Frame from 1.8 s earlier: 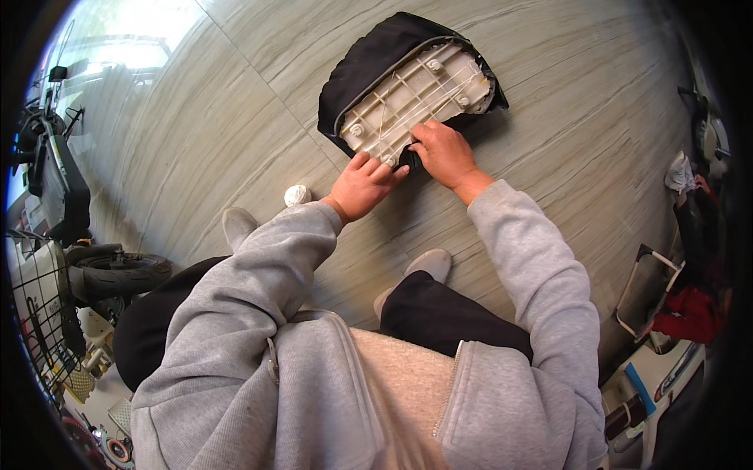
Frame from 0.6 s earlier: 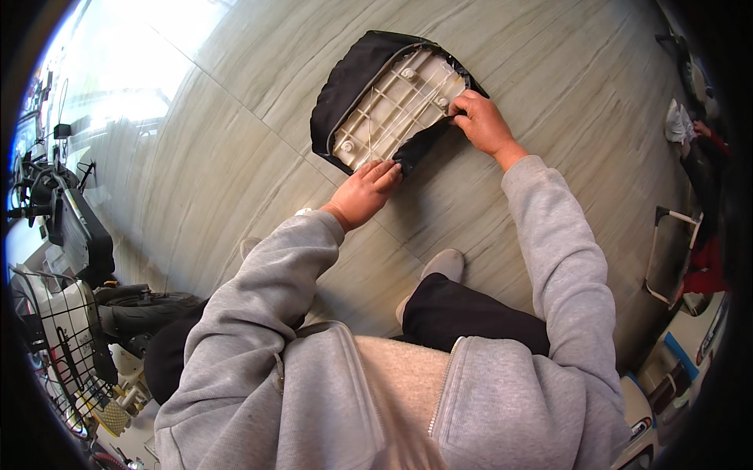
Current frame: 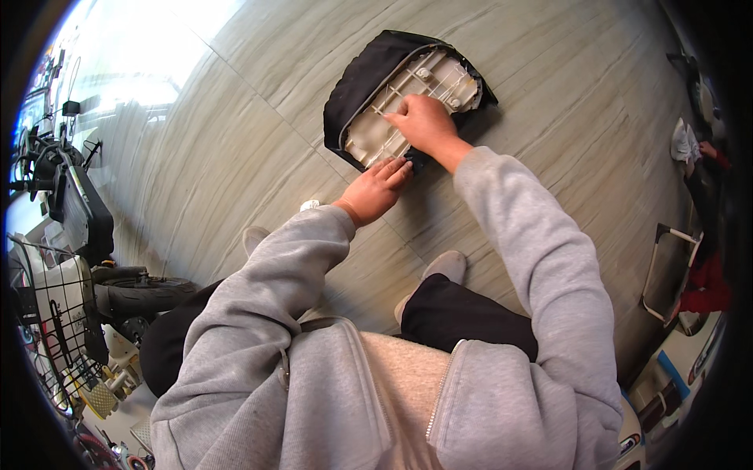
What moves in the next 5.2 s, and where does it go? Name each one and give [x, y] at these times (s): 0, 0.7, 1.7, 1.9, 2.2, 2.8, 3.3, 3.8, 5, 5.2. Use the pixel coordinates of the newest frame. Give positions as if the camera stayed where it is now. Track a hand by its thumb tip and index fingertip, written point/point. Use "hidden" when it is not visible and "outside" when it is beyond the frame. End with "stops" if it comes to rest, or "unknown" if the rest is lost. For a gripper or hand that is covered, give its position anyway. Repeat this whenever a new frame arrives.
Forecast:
needle with white string: [382, 115] [389, 115] [431, 153] [426, 185] [427, 214] [410, 225] stops
left hand: [399, 186]/[410, 169] [396, 188]/[411, 169] [372, 169]/[377, 180] [379, 168]/[385, 177] [380, 166]/[390, 171] [385, 163]/[399, 168] [389, 162]/[402, 168] [391, 162]/[400, 170] [392, 162]/[393, 162] [394, 160]/[390, 157]
right hand: [389, 117]/[405, 117] [398, 117]/[398, 126] [432, 148]/[427, 147] [433, 162]/[428, 161] [436, 199]/[431, 199] [417, 218]/[417, 217] [417, 213]/[418, 213] [419, 210]/[419, 210] [418, 205]/[418, 205] [415, 203]/[415, 204]

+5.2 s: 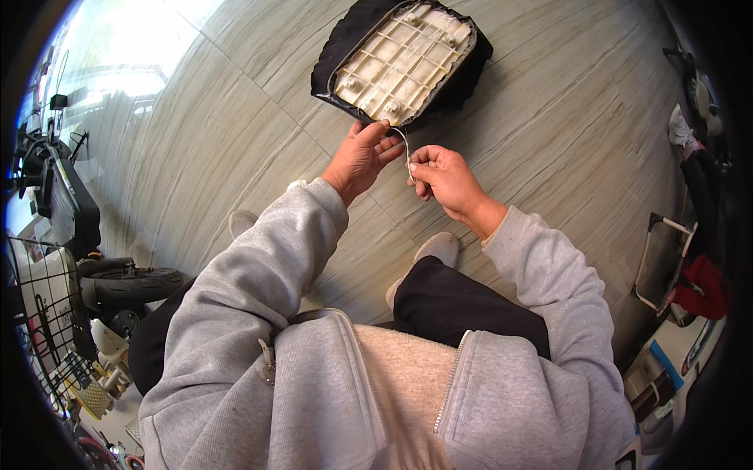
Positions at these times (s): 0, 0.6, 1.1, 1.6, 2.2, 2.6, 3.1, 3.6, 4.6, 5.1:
seat with black cover and white plastic base: [401, 61] [400, 58] [403, 62] [403, 61] [404, 60] [402, 60] [405, 58] [421, 70] [429, 77] [381, 73]
needle with white string: [409, 167] [411, 160] [412, 140] [414, 133] [413, 126] [412, 127] [412, 92] [416, 95] [420, 80] [397, 87]
left hand: [386, 120]/[381, 119] [387, 120]/[383, 115] [390, 125]/[388, 116] [391, 122]/[387, 114] [389, 122]/[387, 115] [377, 112]/[383, 115] [374, 111]/[384, 106] [380, 116]/[389, 114] [381, 116]/[393, 116] [339, 25]/[344, 70]
right hand: [410, 165]/[410, 167] [410, 160]/[412, 162] [411, 139]/[412, 142] [418, 131]/[420, 132] [414, 115]/[422, 111] [406, 114]/[419, 113] [408, 74]/[411, 82] [409, 64]/[406, 77] [418, 64]/[408, 71] [423, 121]/[403, 87]

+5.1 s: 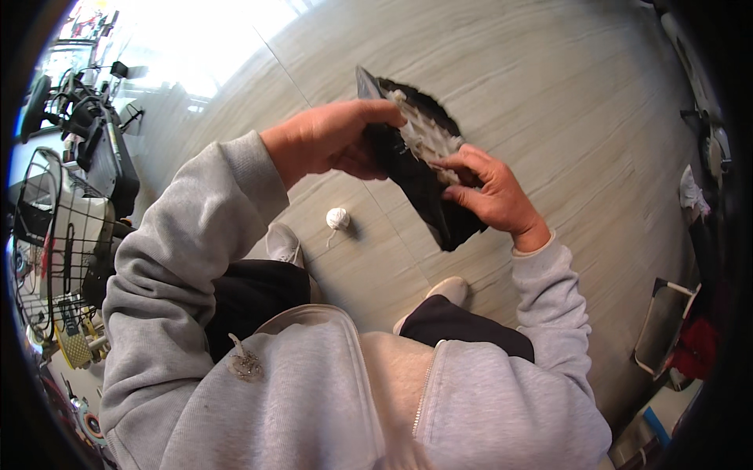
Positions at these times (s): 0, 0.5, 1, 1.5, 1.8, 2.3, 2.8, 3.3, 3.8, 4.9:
seat with black cover and white plastic base: [424, 155] [438, 136] [430, 131] [417, 154] [441, 202] [464, 201] [469, 221] [466, 232] [465, 236] [459, 238]
needle with white string: [433, 167] hidden hidden hidden [443, 166] [475, 171] [499, 176] [497, 189] [498, 193] [483, 195]
left hand: [402, 115]/[398, 146] [449, 176]/[430, 152] [430, 186]/[435, 175] [393, 151]/[418, 104] [386, 197]/[403, 150] [428, 206]/[437, 161] [454, 203]/[463, 164] [446, 216]/[456, 188] [449, 227]/[462, 191] [442, 227]/[452, 198]
right hand: [447, 194]/[437, 168] [450, 159]/[451, 139] [442, 154]/[443, 136] [429, 176]/[428, 156] [436, 180]/[446, 172] [466, 176]/[478, 186] [480, 178]/[479, 190] [474, 190]/[470, 202] [474, 197]/[471, 208] [464, 203]/[459, 213]

